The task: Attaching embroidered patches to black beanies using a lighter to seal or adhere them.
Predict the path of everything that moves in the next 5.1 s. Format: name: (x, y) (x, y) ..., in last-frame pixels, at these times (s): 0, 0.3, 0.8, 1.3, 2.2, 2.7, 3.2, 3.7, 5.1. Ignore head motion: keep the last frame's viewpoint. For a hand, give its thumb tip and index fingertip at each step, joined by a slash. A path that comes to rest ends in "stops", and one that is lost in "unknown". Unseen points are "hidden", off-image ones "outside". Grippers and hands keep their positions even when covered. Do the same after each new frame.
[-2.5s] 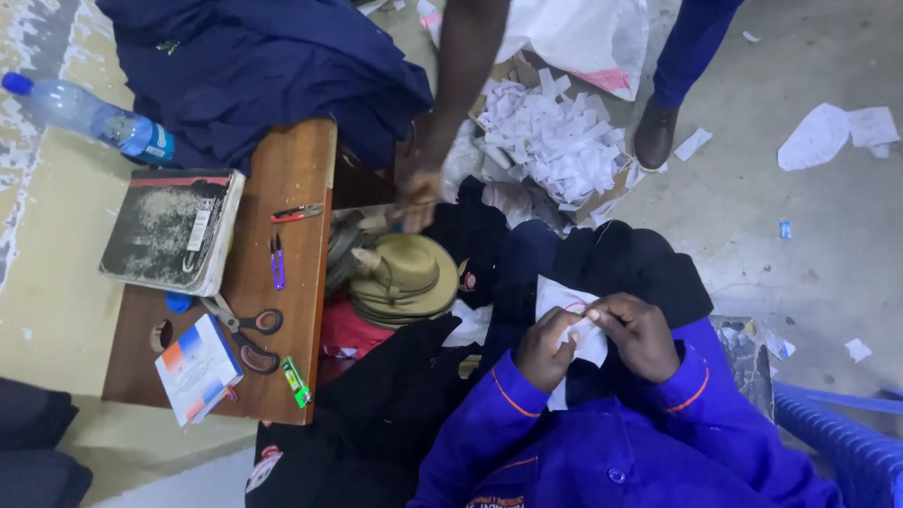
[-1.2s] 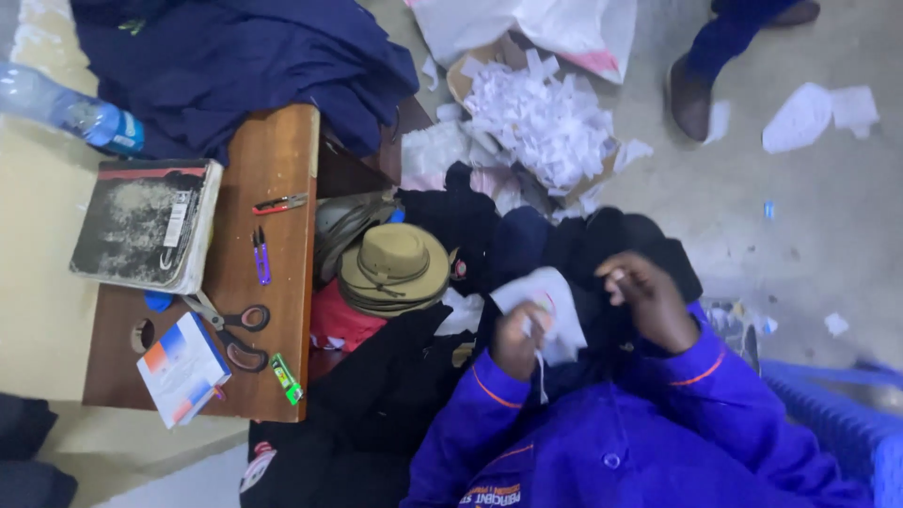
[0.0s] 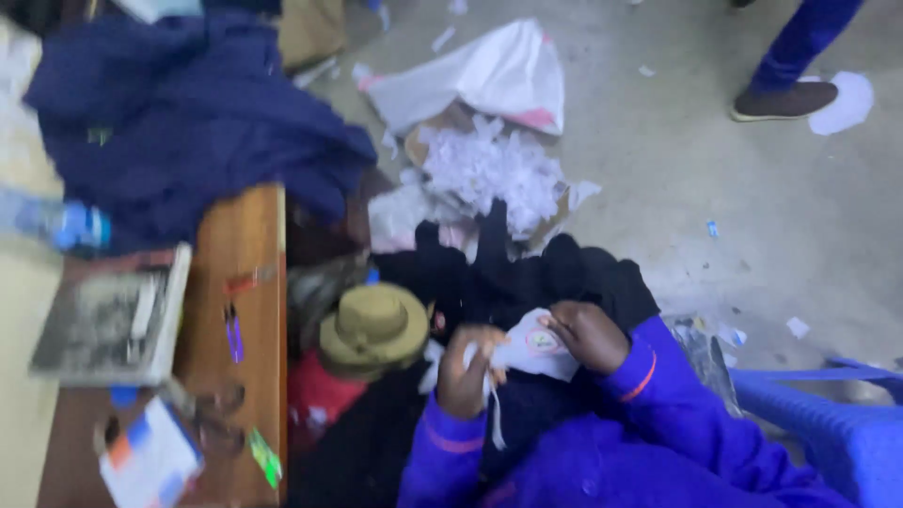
black knit garment with white-backed badge: (564, 296) (564, 299) (545, 298) (561, 292) stops
white embroidery backing sheet: (536, 346) (550, 354) (561, 345) (561, 353) (545, 352) (539, 346) (539, 354) (525, 348) (522, 320)
left hand: (490, 340)/(500, 337) (527, 338)/(518, 341) (535, 350)/(533, 350) (537, 357)/(543, 352) (533, 337)/(533, 333) (521, 329)/(518, 331) (524, 329)/(518, 328) (588, 452)/(589, 441) (537, 357)/(530, 356)
right hand: (546, 321)/(555, 330) (566, 335)/(557, 334) (612, 293)/(592, 275) (543, 323)/(542, 320) (542, 304)/(538, 312) (529, 324)/(527, 310) (524, 318)/(519, 317) (529, 328)/(521, 320) (538, 301)/(543, 300)

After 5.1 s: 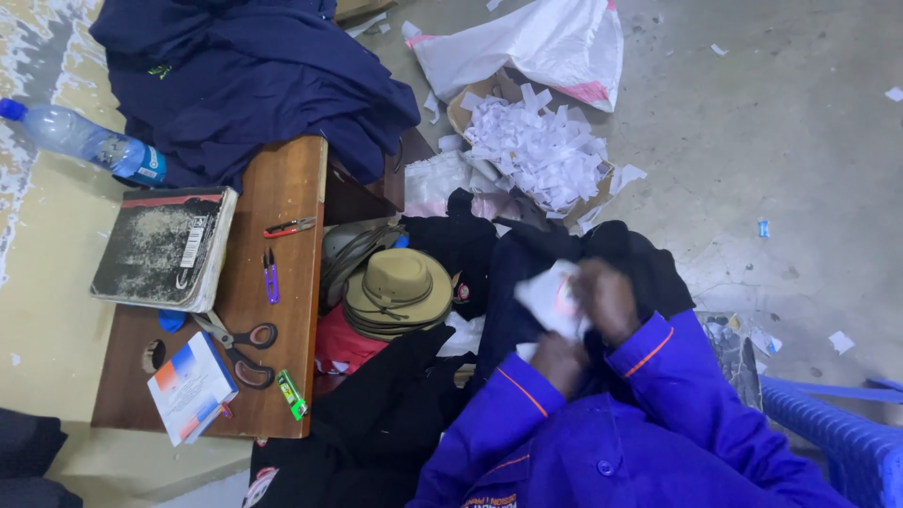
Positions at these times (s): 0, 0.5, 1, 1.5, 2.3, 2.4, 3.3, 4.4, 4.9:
white embroidery backing sheet: (553, 299) (573, 299) (573, 296) (573, 296) (570, 303) (571, 310) (566, 301) (600, 360) (606, 361)
left hand: (566, 338)/(559, 335) (555, 309)/(549, 310) (558, 316)/(556, 319) (561, 306)/(552, 313) (567, 316)/(554, 321) (560, 321)/(555, 325) (555, 298)/(543, 267) (551, 351)/(549, 343) (587, 351)/(588, 345)
right hand: (572, 281)/(577, 281) (577, 267)/(578, 263) (581, 267)/(582, 267) (578, 266)/(580, 266) (565, 278)/(578, 269) (554, 296)/(571, 276) (569, 334)/(571, 293) (603, 333)/(605, 345) (604, 318)/(598, 334)

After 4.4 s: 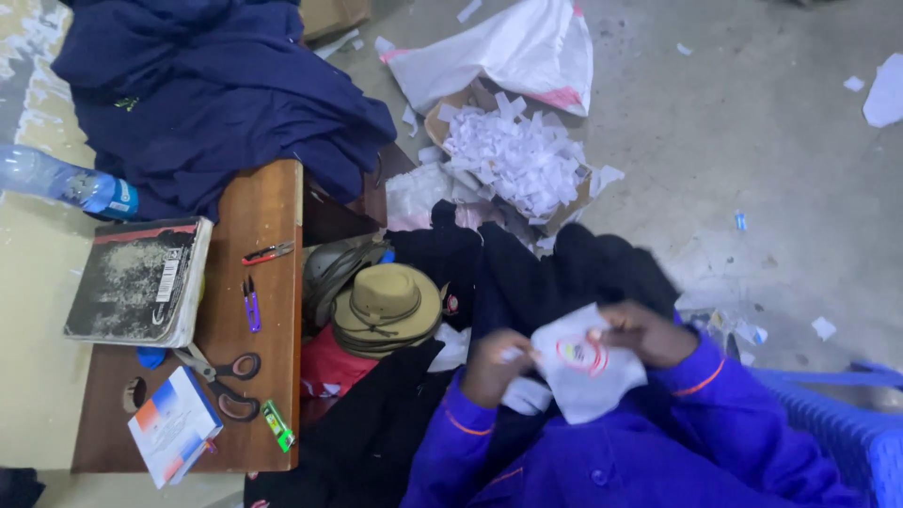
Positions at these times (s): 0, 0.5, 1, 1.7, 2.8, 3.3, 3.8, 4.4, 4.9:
white embroidery backing sheet: (586, 363) (592, 363) (592, 368) (590, 365) (569, 358) (574, 358) (564, 361) (595, 328) (573, 362)
left hand: (537, 357)/(534, 349) (572, 354)/(573, 349) (579, 341)/(572, 340) (568, 336)/(565, 331) (544, 345)/(536, 346) (568, 336)/(542, 334) (543, 337)/(539, 336) (586, 349)/(581, 349) (552, 331)/(565, 309)
right hand: (585, 336)/(589, 347) (587, 320)/(582, 337) (585, 324)/(581, 337) (586, 332)/(585, 336) (566, 330)/(563, 313) (561, 314)/(561, 319) (557, 317)/(565, 322) (585, 279)/(584, 290) (566, 283)/(569, 292)

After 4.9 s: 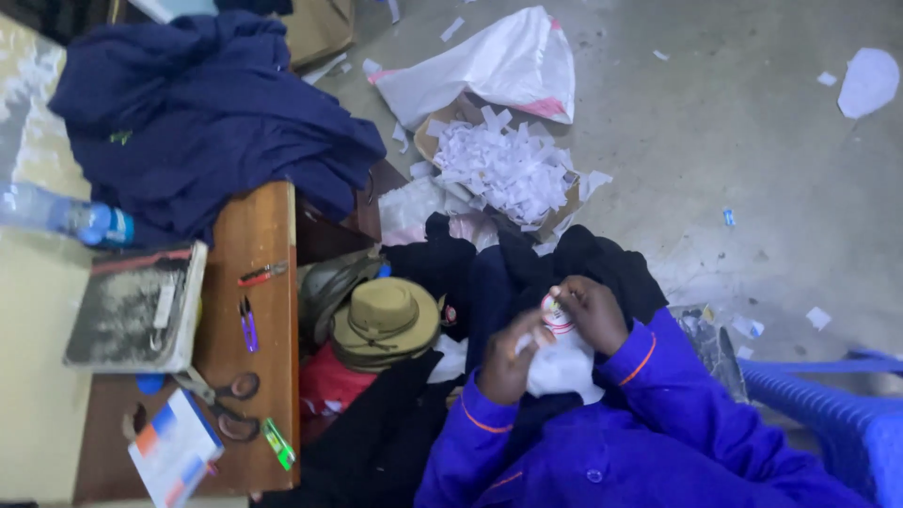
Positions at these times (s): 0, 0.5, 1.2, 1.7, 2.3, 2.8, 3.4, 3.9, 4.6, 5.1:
black knit garment with white-backed badge: (581, 286) (575, 288) (567, 293) (573, 308) (578, 301) (536, 299) (545, 308) (550, 321) (586, 329) (568, 295)
white embroidery backing sheet: (563, 367) (573, 354) (563, 370) (551, 402) (560, 377) (520, 388) (356, 399) (624, 276) (606, 322) (556, 361)
green lighter: (278, 443) (278, 443) (278, 443) (278, 443) (278, 443) (278, 443) (317, 376) (633, 191) (842, 17) hidden
left hand: (540, 337)/(552, 315) (564, 344)/(559, 347) (580, 355)/(549, 326) (561, 394)/(541, 406) (560, 367)/(561, 360) (502, 350)/(513, 332) (329, 396)/(331, 398) (616, 203)/(624, 218) (639, 275)/(638, 272) (543, 344)/(547, 329)
right hand: (555, 290)/(558, 299) (558, 287)/(560, 303) (551, 284)/(554, 301) (558, 392)/(535, 340) (549, 333)/(548, 345) (537, 322)/(535, 328) (540, 331)/(543, 339) (526, 337)/(515, 329) (556, 325)/(551, 325) (583, 287)/(583, 302)

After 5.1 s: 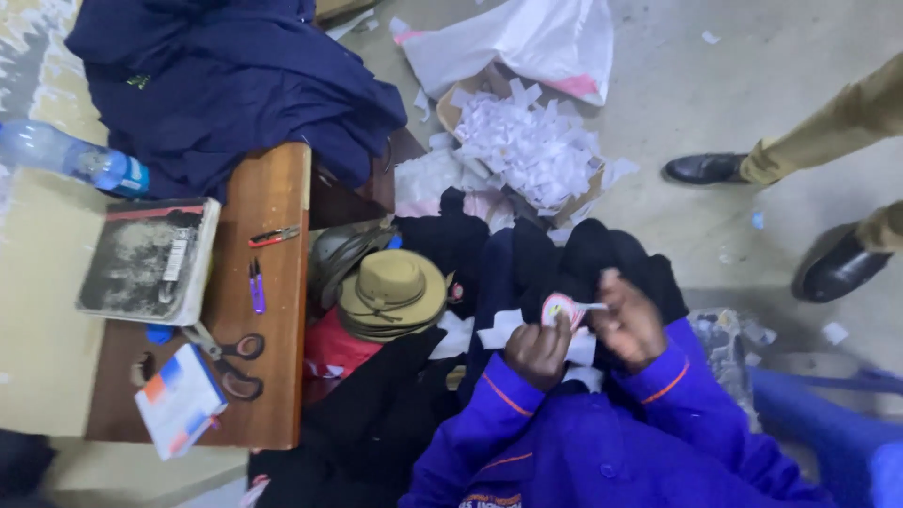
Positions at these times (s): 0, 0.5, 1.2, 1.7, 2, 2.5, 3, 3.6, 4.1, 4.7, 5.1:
black knit garment with white-backed badge: (593, 282) (573, 277) (542, 266) (544, 255) (563, 294) (530, 352) (329, 503) (313, 460) stops
white embroidery backing sheet: (576, 350) (563, 358) (555, 359) (543, 358) hidden hidden hidden hidden hidden hidden hidden
black knit garment with red badge: (444, 243) (444, 243) (444, 243) (444, 243) (444, 243) (444, 243) (444, 243) (444, 243) (444, 243) (432, 276) (444, 273)
left hand: (564, 332)/(568, 317) (559, 332)/(554, 320) (554, 333)/(562, 319) (555, 336)/(558, 335) (513, 155)/(515, 148) (543, 376)/(514, 303) (256, 495)/(266, 455) (376, 330)/(375, 335) (447, 313)/(447, 294) (435, 295)/(443, 286) (409, 277)/(413, 249)
right hand: (608, 275)/(606, 291) (566, 337)/(560, 314) (560, 180)/(576, 199) (573, 354)/(527, 297) (564, 353)/(552, 318) (581, 349)/(564, 305) (488, 487)/(450, 473) (499, 366)/(484, 365) (513, 419)/(508, 346) (536, 434)/(537, 365) (544, 388)/(540, 335)

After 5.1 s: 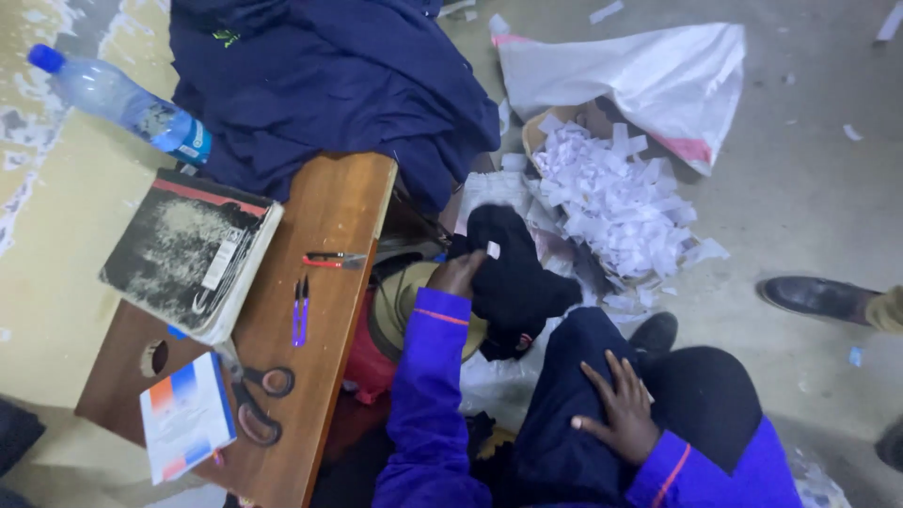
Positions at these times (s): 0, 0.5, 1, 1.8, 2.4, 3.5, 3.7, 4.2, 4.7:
black knit garment with red badge: (511, 279) (562, 311) (619, 336) (560, 335) (584, 324) (648, 336) (659, 336) stops
purple thread snips: (301, 312) (301, 312) (301, 312) (301, 312) (385, 251) (630, 401) (635, 403) stops
left hand: (472, 274)/(485, 246) (515, 316)/(534, 287) (613, 387)/(622, 388) (306, 294)/(301, 274) (378, 252)/(380, 245) (627, 409)/(634, 374) (629, 412)/(637, 377) (620, 407)/(629, 382) (623, 406)/(626, 377)
right hand: (573, 422)/(584, 368) (721, 334)/(694, 325) (690, 385)/(681, 360) (655, 391)/(643, 367) (659, 437)/(647, 386) (679, 398)/(651, 377) (677, 399)/(649, 381) (662, 408)/(635, 378) (667, 400)/(633, 377)

